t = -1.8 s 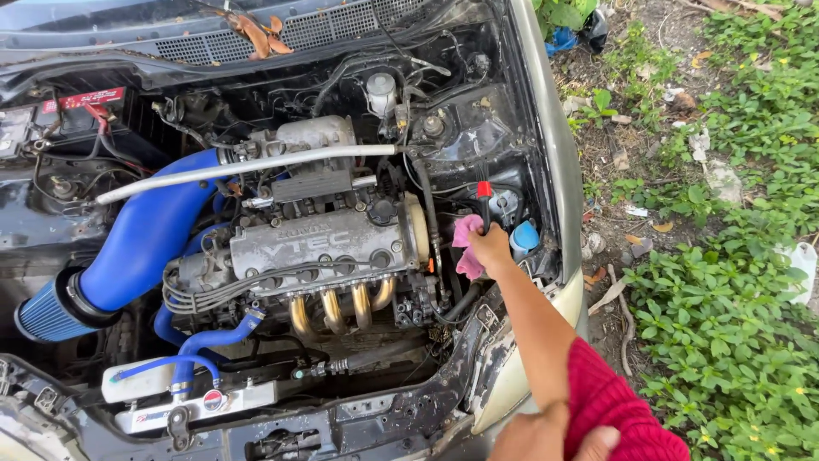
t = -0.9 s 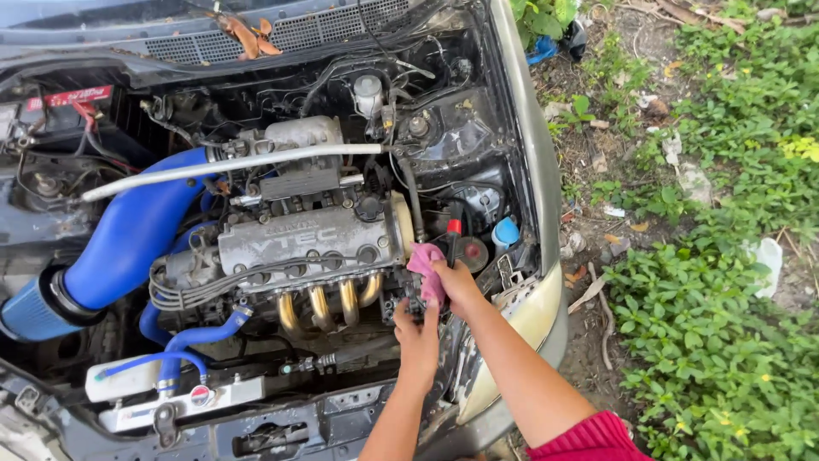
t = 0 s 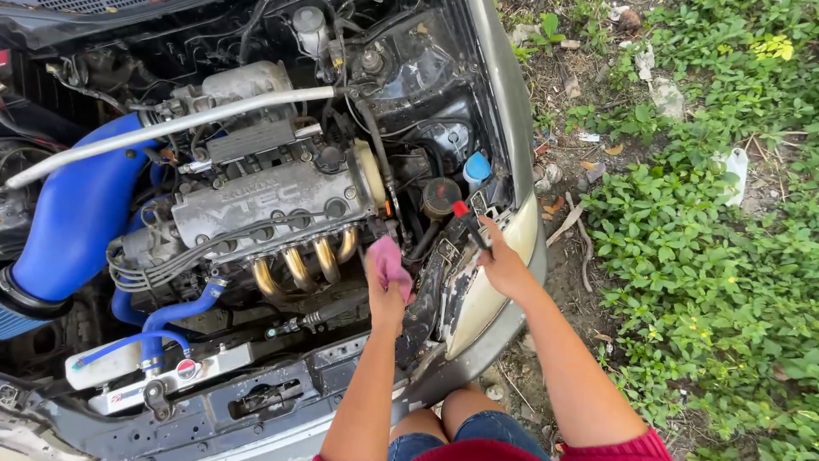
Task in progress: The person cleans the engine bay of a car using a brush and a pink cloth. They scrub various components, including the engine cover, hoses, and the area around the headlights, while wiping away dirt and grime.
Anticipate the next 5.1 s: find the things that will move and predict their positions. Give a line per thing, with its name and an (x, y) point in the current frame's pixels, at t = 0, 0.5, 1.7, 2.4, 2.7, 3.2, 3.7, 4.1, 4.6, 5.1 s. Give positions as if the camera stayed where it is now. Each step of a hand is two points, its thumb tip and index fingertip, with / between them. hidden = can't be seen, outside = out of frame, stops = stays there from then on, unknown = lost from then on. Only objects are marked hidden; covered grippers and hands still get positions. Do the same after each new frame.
black detailing brush with red collar: (471, 225) (491, 250) (513, 210) (455, 151) (454, 157) (456, 151) (462, 158) (459, 155) (463, 155) (454, 154)
pink cloth: (390, 266) (382, 277) (385, 306) (400, 299) stops
left hand: (394, 278)/(375, 257) (410, 304)/(403, 288) (410, 345)/(395, 319) (420, 332)/(403, 321) (423, 337)/(405, 328) (415, 336)/(405, 328) (413, 335)/(404, 326) (416, 336)/(404, 325) (408, 334)/(404, 326) (409, 333)/(404, 325)
right hand: (482, 254)/(479, 227) (491, 286)/(485, 261) (520, 209)/(508, 214) (459, 159)/(455, 154) (453, 144)/(455, 153) (452, 136)/(462, 155) (455, 150)/(461, 162) (457, 143)/(459, 158) (455, 148)/(467, 170) (452, 147)/(450, 154)

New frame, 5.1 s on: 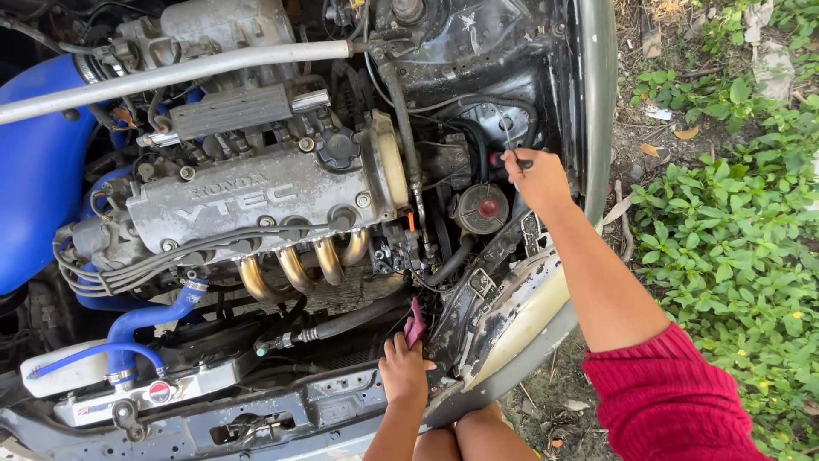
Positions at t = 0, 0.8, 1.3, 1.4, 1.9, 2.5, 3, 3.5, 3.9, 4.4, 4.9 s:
black detailing brush with red collar: (511, 161) (514, 159) (480, 205) (456, 238) (449, 271) (504, 296) (575, 323) (545, 359) (513, 398) (519, 371) (553, 355)
pink cloth: (415, 324) (416, 325) (415, 324) (415, 321) (415, 324) (409, 327) (409, 331) (407, 332) (407, 334) (404, 334) (402, 339)
left hand: (421, 363)/(416, 353) (420, 360)/(418, 351) (434, 363)/(418, 350) (435, 364)/(419, 349) (435, 365)/(419, 353) (426, 367)/(417, 349) (415, 374)/(413, 348) (410, 378)/(412, 350) (409, 375)/(412, 352) (408, 377)/(411, 355) (405, 385)/(410, 360)
right hand: (510, 153)/(504, 159) (508, 148)/(502, 164) (515, 177)/(490, 200) (470, 207)/(459, 235) (446, 266)/(446, 276) (510, 320)/(504, 303) (578, 332)/(564, 327) (542, 377)/(533, 370) (521, 405)/(513, 403) (526, 392)/(514, 385) (557, 381)/(547, 370)

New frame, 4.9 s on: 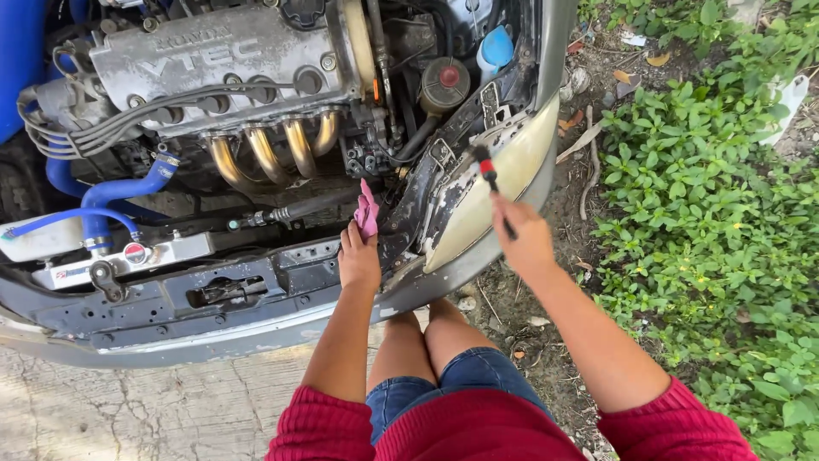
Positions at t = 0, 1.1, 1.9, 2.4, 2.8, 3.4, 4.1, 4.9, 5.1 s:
black detailing brush with red collar: (493, 186) (447, 227) (422, 269) (420, 270) (296, 298) (264, 302) (312, 303) (256, 287) (267, 270)
pink cloth: (366, 211) (354, 217) (329, 220) (287, 232) (262, 235) (243, 246) (242, 249) (290, 269) (302, 256)
left hand: (368, 252)/(373, 233) (345, 250)/(352, 239) (306, 258)/(324, 244) (266, 280)/(286, 255) (253, 288)/(267, 259) (245, 300)/(253, 266) (243, 299)/(254, 267) (264, 278)/(296, 278) (289, 269)/(298, 265)
right hand: (495, 208)/(487, 201) (443, 247)/(443, 235) (422, 276)/(420, 273) (415, 280)/(413, 272) (309, 310)/(301, 297) (274, 314)/(266, 301) (318, 316)/(309, 301) (259, 330)/(261, 321) (301, 327)/(288, 312)

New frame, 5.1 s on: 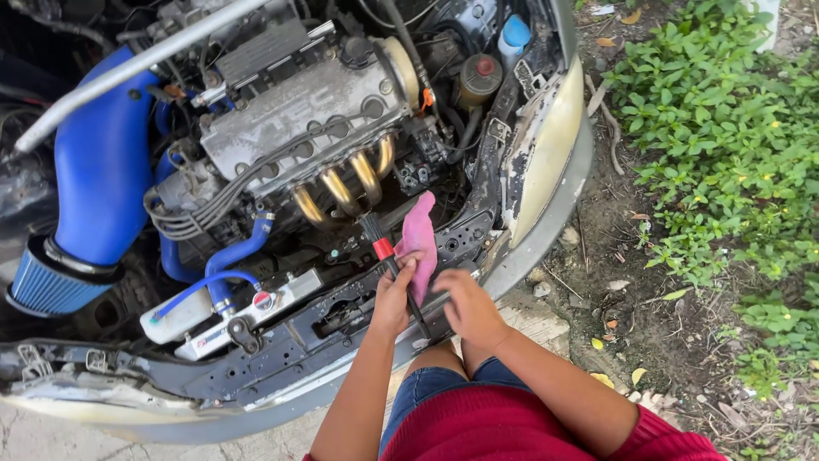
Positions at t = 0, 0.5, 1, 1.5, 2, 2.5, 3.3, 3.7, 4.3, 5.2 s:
black detailing brush with red collar: (393, 266) (445, 258) (479, 218) (461, 213) (455, 223) (446, 228) (442, 242) (448, 242) (453, 241) (445, 236)
pink cloth: (418, 245) (470, 236) (520, 211) (551, 121) (561, 119) (623, 48) (555, 103) (533, 131) (560, 103) (561, 110)
left hand: (411, 259)/(417, 255) (462, 252)/(462, 243) (496, 213)/(498, 200) (477, 208)/(473, 203) (469, 221)/(469, 217) (459, 223)/(461, 220) (453, 239)/(458, 235) (460, 238)/(464, 234) (462, 238)/(466, 236) (454, 235)/(458, 233)
right hand: (446, 298)/(434, 285) (465, 259)/(470, 243) (524, 211)/(532, 191) (537, 163)/(547, 130) (552, 160)/(555, 131) (613, 77)/(638, 44) (563, 126)/(547, 102) (571, 139)/(540, 134) (566, 124)/(553, 98) (555, 130)/(543, 102)

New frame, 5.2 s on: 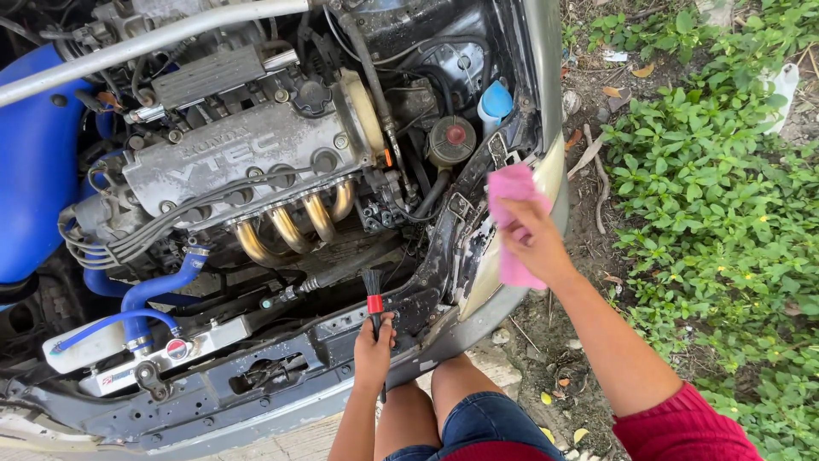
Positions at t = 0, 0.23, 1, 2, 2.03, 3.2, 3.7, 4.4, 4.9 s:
black detailing brush with red collar: (376, 320) (374, 320) (381, 318) (403, 274) (404, 274) (407, 275) (395, 295) (367, 302) (354, 328)
pink cloth: (517, 215) (495, 217) (527, 193) (515, 240) (523, 229) (526, 224) (478, 257) (375, 299) (370, 321)
left hand: (385, 322)/(392, 317) (383, 321)/(391, 317) (390, 317)/(398, 314) (422, 281)/(406, 287) (423, 280)/(407, 287) (421, 285)/(403, 284) (416, 295)/(396, 306) (366, 295)/(381, 300) (356, 319)/(370, 318)
right hand: (508, 234)/(500, 202) (476, 241)/(483, 205) (504, 224)/(508, 185) (500, 240)/(528, 225) (511, 226)/(537, 211) (507, 230)/(528, 214) (494, 284)/(469, 267) (406, 304)/(399, 280) (376, 369)/(362, 365)

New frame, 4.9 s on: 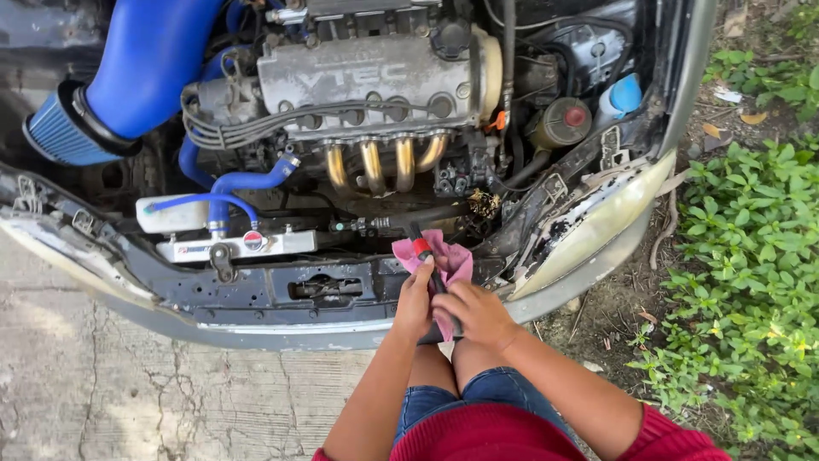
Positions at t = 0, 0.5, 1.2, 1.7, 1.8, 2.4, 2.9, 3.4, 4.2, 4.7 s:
black detailing brush with red collar: (430, 266) (495, 228) (460, 166) (421, 173) (423, 182) (401, 173) (393, 189) (372, 162) (341, 158) (360, 154)
pink cloth: (442, 266) (328, 238) (391, 250) (390, 239) stops
left hand: (431, 259)/(440, 265) (345, 270)/(327, 240) (388, 244)/(378, 255) (366, 232)/(373, 250) stops
right hand: (447, 306)/(432, 300) (515, 244)/(501, 236) (485, 184)/(470, 176) (422, 183)/(417, 179) (430, 184)/(424, 184) (411, 180)/(404, 178) (396, 186)/(392, 185) (383, 169)/(375, 169) (349, 163)/(343, 162) (365, 162)/(362, 163)

